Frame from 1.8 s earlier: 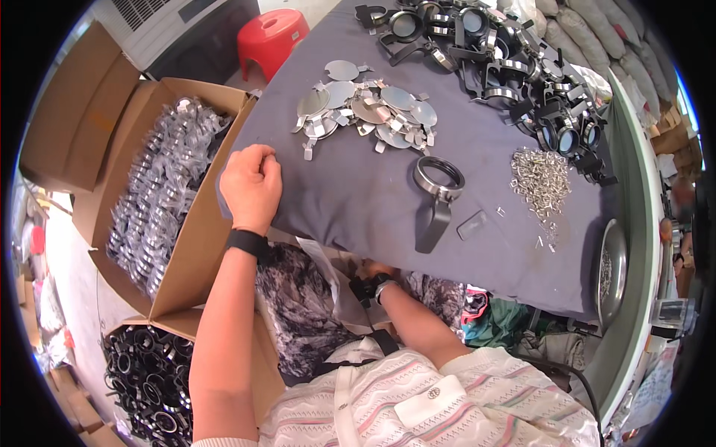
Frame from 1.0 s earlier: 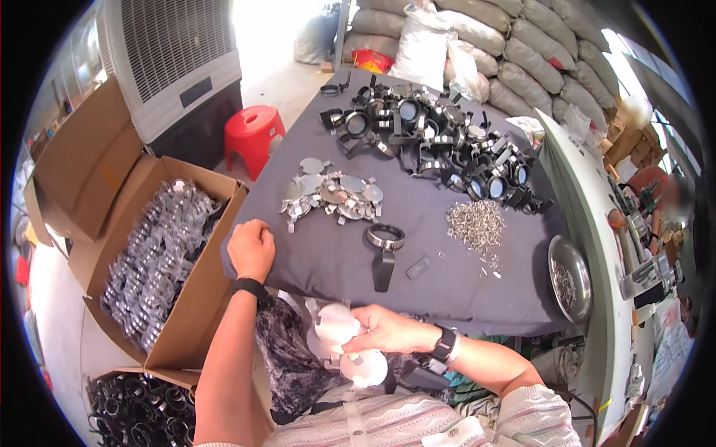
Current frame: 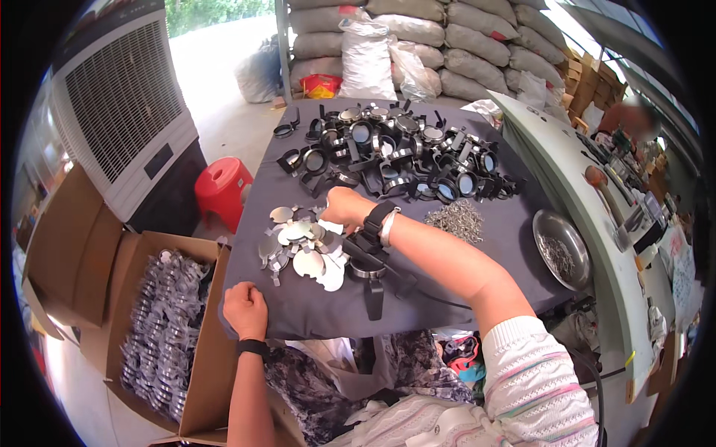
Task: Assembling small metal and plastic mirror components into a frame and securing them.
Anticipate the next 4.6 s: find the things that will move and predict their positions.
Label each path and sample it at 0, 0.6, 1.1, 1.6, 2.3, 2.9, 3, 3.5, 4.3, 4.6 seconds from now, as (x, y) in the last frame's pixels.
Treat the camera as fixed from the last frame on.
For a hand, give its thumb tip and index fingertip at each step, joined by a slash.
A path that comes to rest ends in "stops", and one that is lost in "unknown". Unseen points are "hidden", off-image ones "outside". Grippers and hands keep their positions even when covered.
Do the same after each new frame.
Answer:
black ring frame with handle: (368, 275) (368, 275) (368, 275) (368, 275) (370, 262) (374, 256) (372, 259) (378, 256) (384, 276) (380, 272)
pile of tabbed metal discs: (301, 245) (301, 245) (301, 245) (301, 245) (317, 242) (313, 234) (311, 234) stops
left hand: (251, 289)/(252, 288) (256, 294)/(257, 294) (255, 295)/(256, 294) (252, 288)/(252, 287) (336, 290)/(320, 242) (277, 238)/(253, 224) (283, 233)/(262, 224) (334, 265)/(329, 249) (387, 282)/(375, 257) (385, 284)/(372, 255)
right hand: (329, 220)/(336, 218) (308, 190)/(306, 194) (293, 185)/(284, 184) (305, 186)/(299, 181) (364, 284)/(378, 286) (374, 282)/(377, 281) (372, 284)/(372, 279) (379, 282)/(378, 268) (355, 250)/(337, 247) (362, 253)/(354, 251)

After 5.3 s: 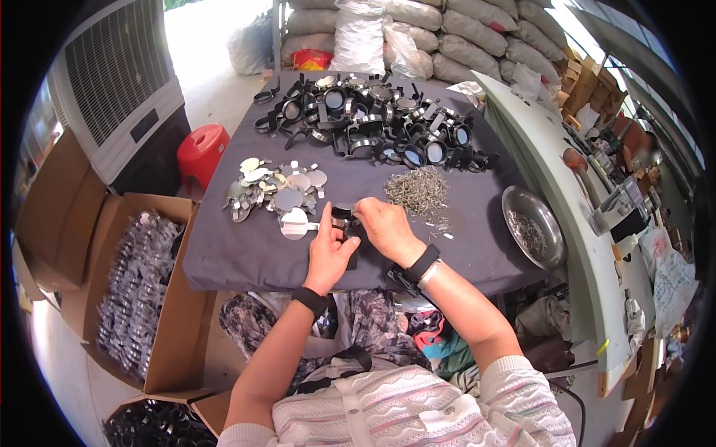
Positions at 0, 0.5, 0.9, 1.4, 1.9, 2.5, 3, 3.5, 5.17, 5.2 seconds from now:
left hand: (356, 240)/(330, 205) (355, 242)/(342, 211) (354, 241)/(343, 215) (339, 231)/(341, 221) (335, 228)/(338, 222) (323, 221)/(327, 216) (324, 222)/(329, 216) (328, 225)/(333, 219) (339, 227)/(343, 220) (339, 227)/(343, 220)
right hand: (361, 215)/(365, 211) (357, 229)/(359, 221) (354, 231)/(354, 223) (351, 235)/(348, 227) (414, 218)/(415, 216) (390, 229)/(390, 227) (385, 238)/(388, 235) (391, 235)/(391, 233) (351, 235)/(356, 226) (350, 236)/(356, 227)

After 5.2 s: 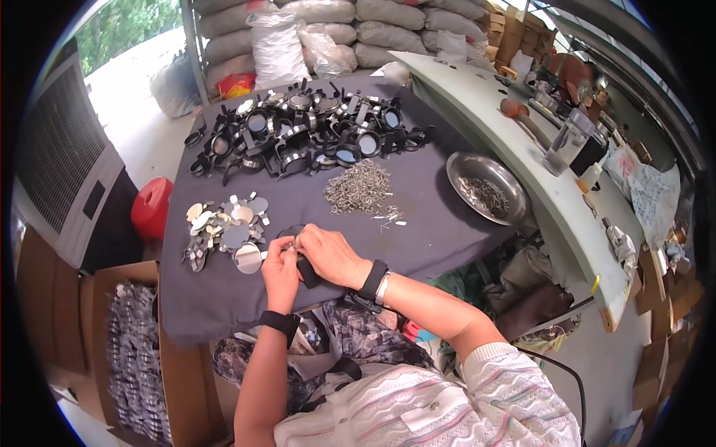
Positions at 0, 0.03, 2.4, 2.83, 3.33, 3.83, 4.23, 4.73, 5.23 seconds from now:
small metal pin: hidden hidden (321, 242) (301, 245) (303, 248) hidden hidden hidden hidden
right hand: (303, 254)/(304, 244) (302, 256)/(304, 245) (325, 240)/(325, 238) (307, 242)/(306, 245) (309, 247)/(308, 250) (309, 240)/(311, 244) (294, 243)/(295, 252) (297, 248)/(303, 244) (294, 254)/(302, 247)

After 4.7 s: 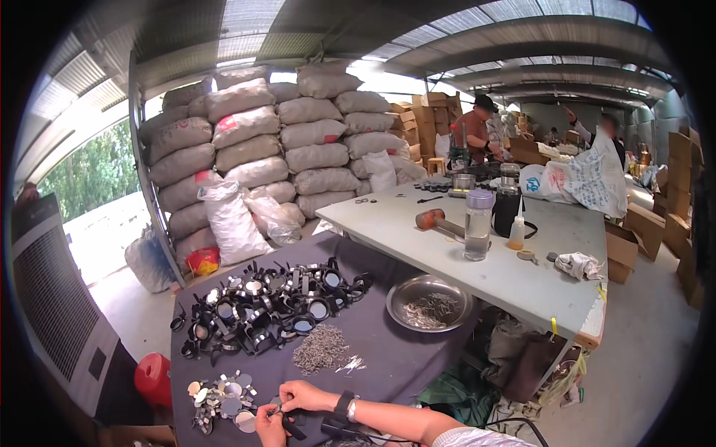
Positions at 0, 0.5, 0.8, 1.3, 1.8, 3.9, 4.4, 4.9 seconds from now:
round metal disc with tab: (276, 402) (276, 400) (276, 399) (277, 403) (295, 405) hidden hidden hidden
small flat dark rectangular tool: hidden hidden (302, 411) (303, 410) (305, 408) (321, 398) hidden hidden
left hand: (278, 410)/(278, 406) (275, 413)/(273, 405) (268, 409)/(264, 408) (270, 414)/(269, 415) (288, 415)/(286, 415) outside unknown
right hand: (284, 406)/(288, 402) (282, 412)/(288, 405) (299, 390)/(302, 386) (304, 422)/(304, 402) (307, 414)/(303, 409) (326, 401)/(324, 393) stops

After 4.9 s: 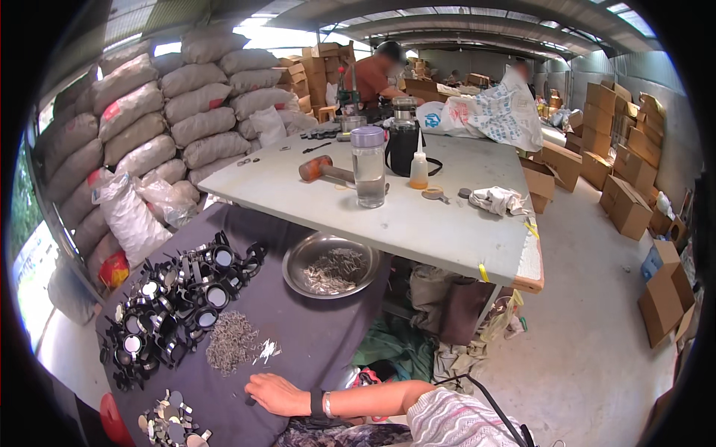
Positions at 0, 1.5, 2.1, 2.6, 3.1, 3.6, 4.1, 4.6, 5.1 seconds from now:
black ring frame with handle: hidden hidden hidden (217, 438) outside outside (222, 417) stops
round metal disc with tab: hidden hidden hidden hidden hidden (178, 398) (219, 396) (211, 414) (212, 413)
right hand: (256, 396)/(255, 393) (268, 388)/(264, 387) outside outside/(248, 443) (191, 413)/(199, 414) (185, 390)/(187, 391) (231, 392)/(225, 389) (229, 416)/(224, 412) (232, 419)/(226, 415)

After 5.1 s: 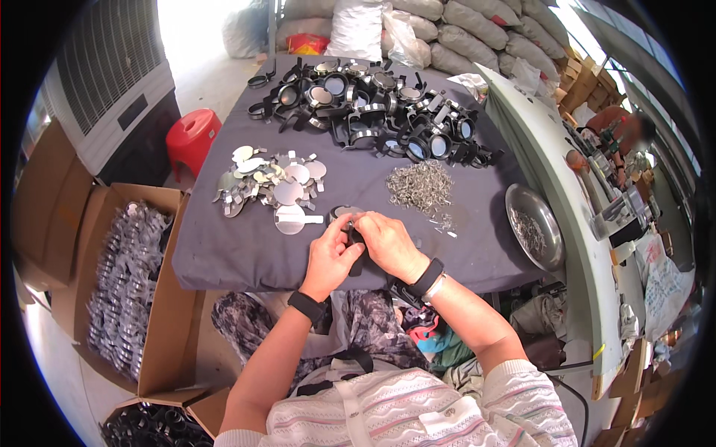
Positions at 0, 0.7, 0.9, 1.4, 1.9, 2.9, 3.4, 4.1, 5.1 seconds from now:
left hand: (360, 246)/(350, 216) (362, 245)/(348, 213) (362, 245)/(347, 213) (361, 246)/(354, 216) (344, 229)/(347, 222) (346, 231)/(348, 224) (347, 230)/(349, 224) (339, 232)/(343, 225) (346, 233)/(350, 224)
right hand: (362, 237)/(365, 229) (363, 233)/(367, 226) (363, 234)/(366, 227) (360, 235)/(364, 227) (425, 211)/(425, 209) (383, 223)/(382, 216) (363, 238)/(363, 232) (391, 233)/(393, 229) (435, 226)/(439, 225)

